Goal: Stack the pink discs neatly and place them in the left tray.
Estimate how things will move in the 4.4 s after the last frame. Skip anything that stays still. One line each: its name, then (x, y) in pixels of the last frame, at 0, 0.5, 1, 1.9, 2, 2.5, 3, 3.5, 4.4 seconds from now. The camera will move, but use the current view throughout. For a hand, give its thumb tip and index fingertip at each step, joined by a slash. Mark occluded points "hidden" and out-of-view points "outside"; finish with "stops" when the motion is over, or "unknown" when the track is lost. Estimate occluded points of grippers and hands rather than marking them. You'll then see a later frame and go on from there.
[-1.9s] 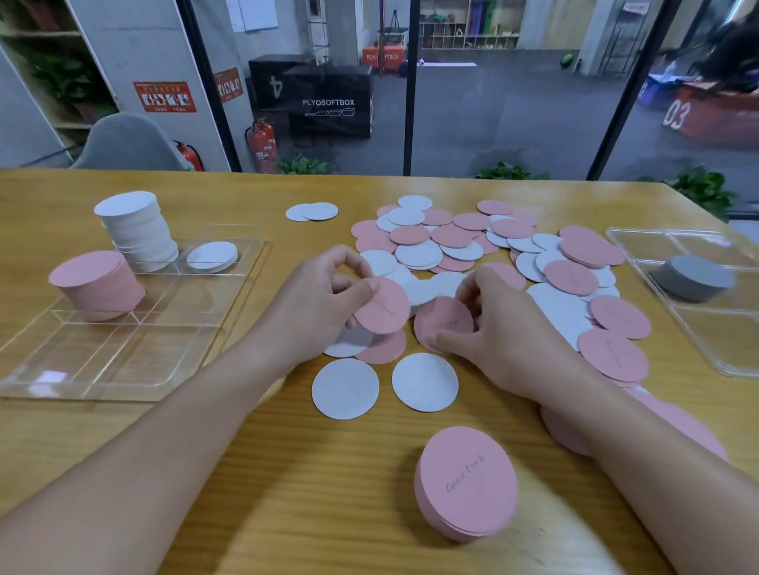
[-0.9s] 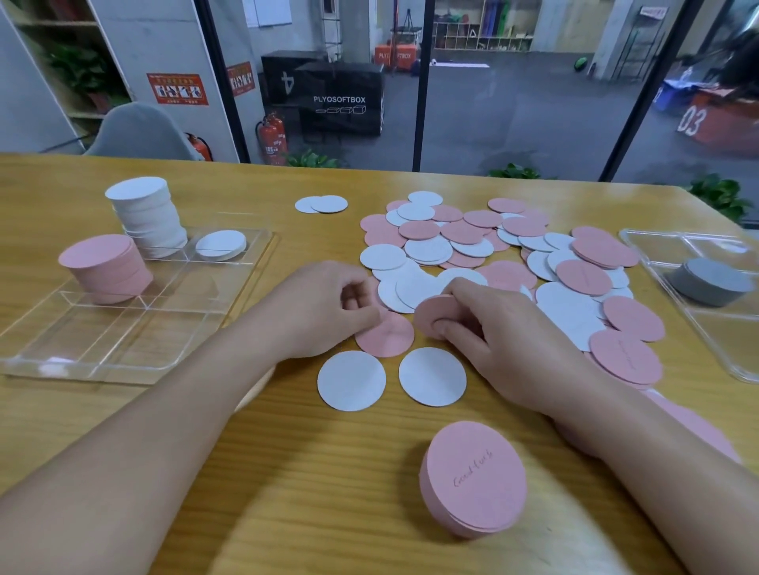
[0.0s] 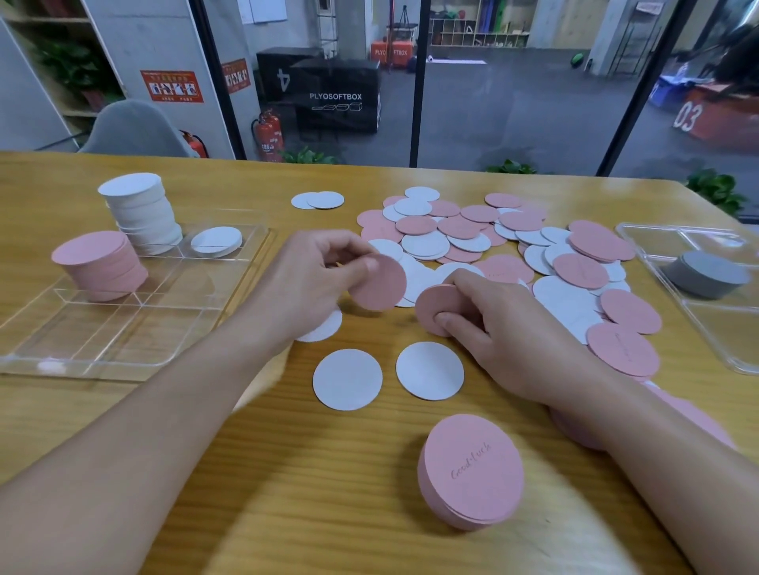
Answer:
small bunch of pink discs: (442, 309) (445, 306) (439, 308) (440, 308) (440, 309) (442, 308) (437, 312) (434, 306) (557, 300)
pink paper disc: (378, 282) (389, 294) hidden hidden hidden hidden hidden hidden hidden
pink paper disc: hidden hidden hidden (364, 287) (347, 284) (393, 286) hidden hidden hidden
left hand: (370, 261)/(377, 268) (382, 286)/(383, 266) (391, 281)/(398, 281) (367, 277)/(351, 254) (349, 267)/(343, 259) (381, 290)/(379, 265) (409, 305)/(425, 303) (406, 307)/(422, 307) (523, 279)/(521, 289)
right hand: (445, 316)/(458, 316) (444, 311)/(452, 306) (438, 317)/(437, 317) (441, 316)/(443, 306) (441, 318)/(442, 306) (442, 314)/(448, 308) (437, 321)/(438, 310) (438, 314)/(448, 312) (559, 303)/(564, 307)

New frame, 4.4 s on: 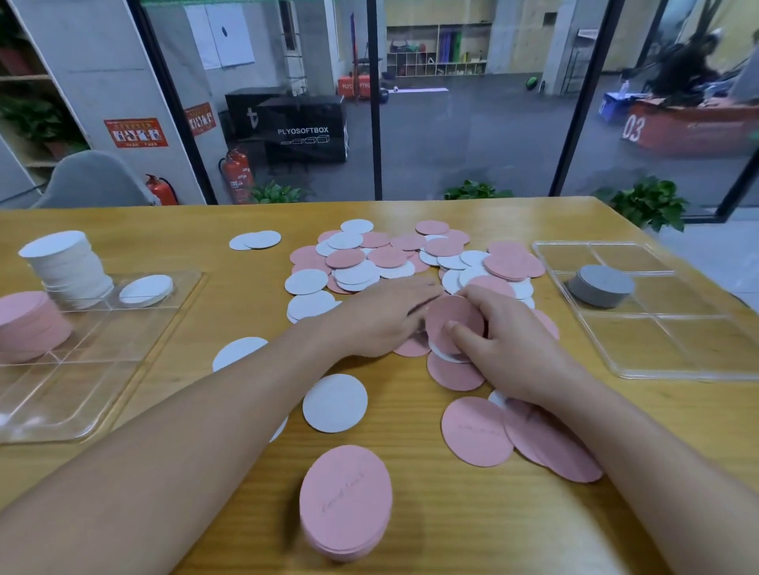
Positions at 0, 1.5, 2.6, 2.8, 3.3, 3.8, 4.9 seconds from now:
small bunch of pink discs: (454, 324) (412, 350) (413, 349) (412, 348) (412, 348) (418, 329) (414, 346)
pink paper disc: hidden (391, 318) (382, 324) (383, 324) (360, 318) (380, 330) hidden
pink paper disc: (412, 344) (335, 377) (335, 377) (335, 377) (335, 377) (335, 377) (348, 335)
left hand: (431, 305)/(433, 314) (376, 336)/(393, 315) (389, 335)/(376, 314) (384, 333)/(380, 312) (351, 293)/(355, 312) (366, 319)/(380, 322) (348, 305)/(354, 310)
right hand: (456, 326)/(460, 330) (418, 357)/(434, 358) (419, 357)/(427, 357) (417, 355)/(429, 355) (417, 355)/(431, 357) (420, 337)/(432, 328) (416, 352)/(417, 343)

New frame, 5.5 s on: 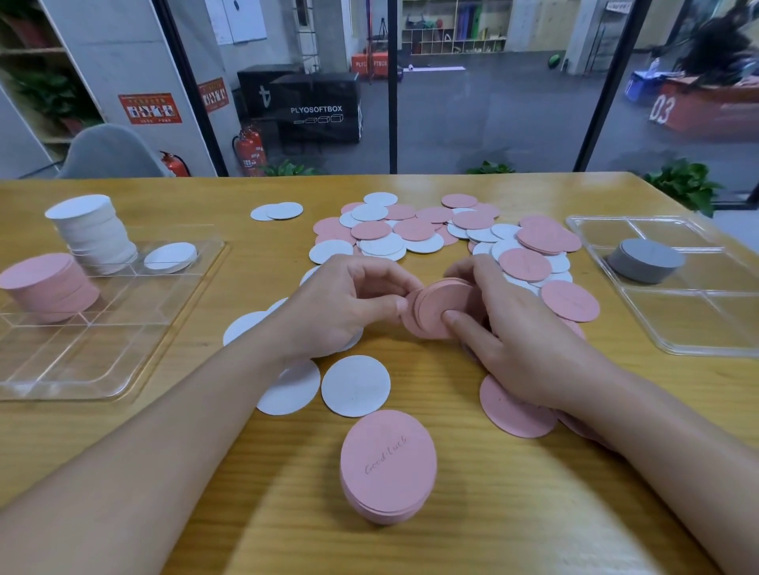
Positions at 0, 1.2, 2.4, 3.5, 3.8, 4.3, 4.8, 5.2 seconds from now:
small bunch of pink discs: (444, 308) (441, 317) (435, 319) stops
pink paper disc: hidden (393, 301) (402, 316) hidden hidden hidden hidden hidden
left hand: (398, 308)/(412, 299) (406, 305)/(390, 289) (404, 292)/(417, 294) (399, 304)/(383, 284) (398, 309)/(380, 281) (377, 291)/(379, 268) (394, 301)/(412, 293) (402, 246)/(397, 233)
right hand: (453, 315)/(453, 289) (448, 326)/(455, 321) (441, 330)/(437, 315) (441, 331)/(454, 330) (442, 331)/(452, 330) (442, 329)/(454, 329) (436, 330)/(435, 309) (437, 328)/(454, 327)

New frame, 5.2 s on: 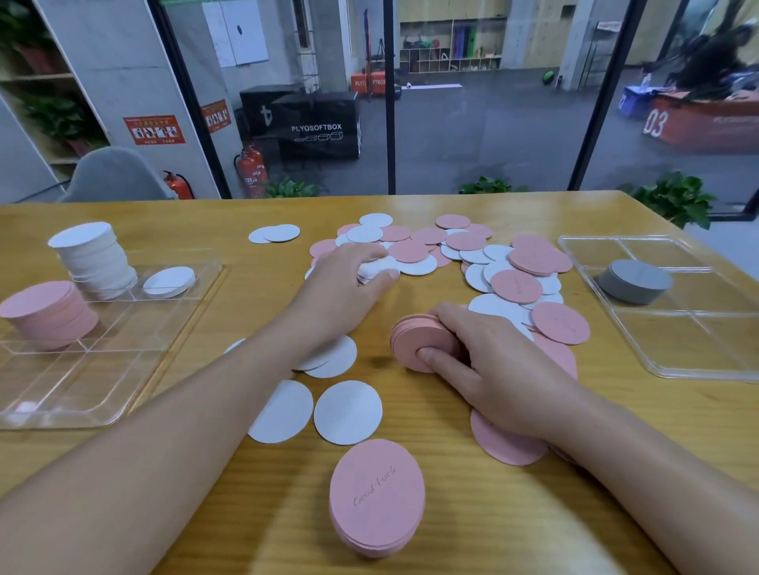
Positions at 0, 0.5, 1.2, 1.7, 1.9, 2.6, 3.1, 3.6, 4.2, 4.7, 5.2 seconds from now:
pink paper disc: hidden hidden (380, 325) (388, 342) hidden hidden hidden hidden hidden hidden hidden
pink paper disc: hidden hidden hidden hidden hidden (351, 311) (354, 292) hidden hidden hidden hidden
pink paper disc: hidden hidden hidden hidden hidden (405, 309) (405, 309) (405, 309) (398, 317) (387, 316) (385, 317)
left hand: (394, 271)/(389, 257) (433, 267)/(424, 248) (394, 334)/(388, 309) (374, 325)/(382, 324) (375, 318)/(396, 325) (365, 302)/(358, 322) (353, 298)/(358, 285) (373, 340)/(411, 339) (375, 318)/(386, 325) (391, 320)/(381, 295) (389, 327)/(380, 305)
right hand: (427, 354)/(444, 353) (428, 357)/(449, 357) (430, 360)/(451, 360) (431, 356)/(430, 331) (428, 361)/(429, 350) (422, 361)/(429, 351) (425, 359)/(431, 350) (426, 360)/(426, 339) (427, 361)/(435, 351) stops

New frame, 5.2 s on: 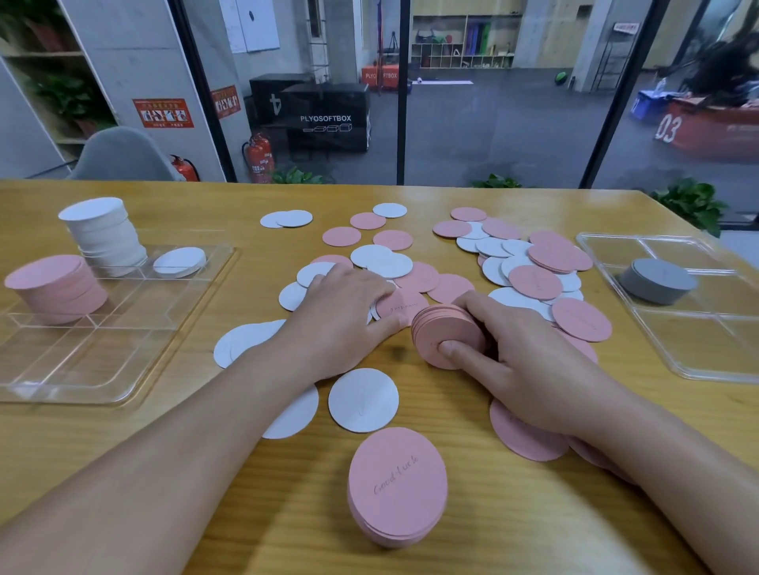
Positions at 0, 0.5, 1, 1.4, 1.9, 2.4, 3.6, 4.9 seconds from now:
small bunch of pink discs: (447, 337) (449, 335) (442, 334) (444, 334) (443, 334) (444, 334) (429, 322) hidden
pink paper disc: (416, 277) (416, 277) (416, 277) (405, 295) (401, 300) (398, 301) hidden hidden
left hand: (406, 316)/(396, 294) (388, 305)/(390, 293) (383, 288)/(416, 286) (404, 302)/(404, 297) (406, 305)/(408, 292) (397, 301)/(407, 264) (412, 340)/(394, 343) (363, 456)/(340, 522)
right hand: (449, 348)/(456, 337) (451, 346)/(456, 336) (447, 348)/(454, 334) (447, 348)/(456, 337) (448, 347)/(461, 341) (448, 347)/(457, 339) (430, 345)/(449, 340) (416, 474)/(510, 519)

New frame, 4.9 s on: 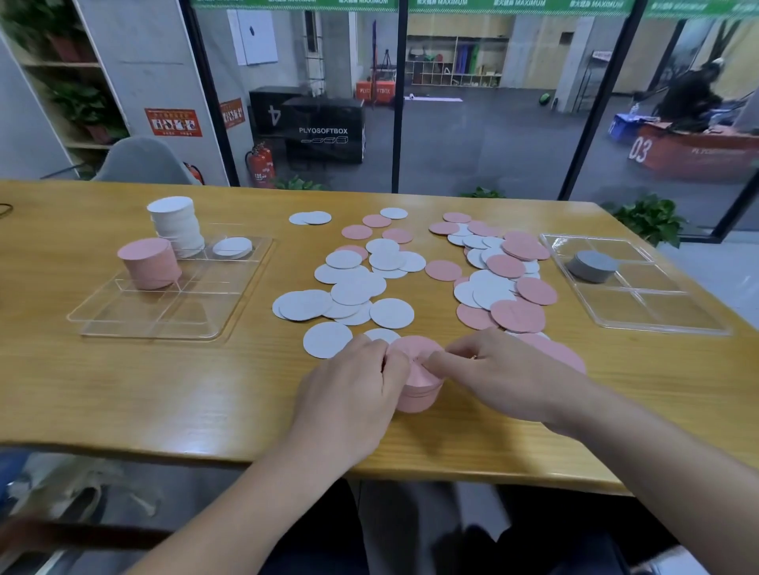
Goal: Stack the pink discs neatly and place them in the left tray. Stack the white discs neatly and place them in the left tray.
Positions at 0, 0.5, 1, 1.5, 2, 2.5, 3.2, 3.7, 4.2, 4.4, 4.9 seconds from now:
thick stack of pink discs with writing: (415, 375) (414, 374) (410, 383) (411, 377) (399, 388) (153, 284) (129, 294) stops
white paper disc: (381, 338) (381, 338) (381, 338) (381, 338) (381, 338) (381, 338) (381, 338) (381, 338) (381, 338) (411, 344) (426, 326)
left hand: (395, 345)/(381, 385) (386, 359)/(385, 384) (398, 409)/(396, 343) (400, 408)/(405, 347) (382, 402)/(387, 373) (128, 302)/(132, 281) (79, 296)/(86, 288) (103, 291)/(98, 299) (369, 337)/(361, 304) (381, 333)/(381, 308) (408, 318)/(409, 298)
right hand: (426, 354)/(479, 380) (415, 371)/(435, 385) (416, 417)/(415, 353) (413, 408)/(419, 347) (419, 405)/(417, 357) (151, 264)/(188, 285) (138, 271)/(155, 288) (185, 274)/(193, 291) (387, 355)/(397, 341) (413, 349)/(422, 336) (427, 326)/(436, 310)

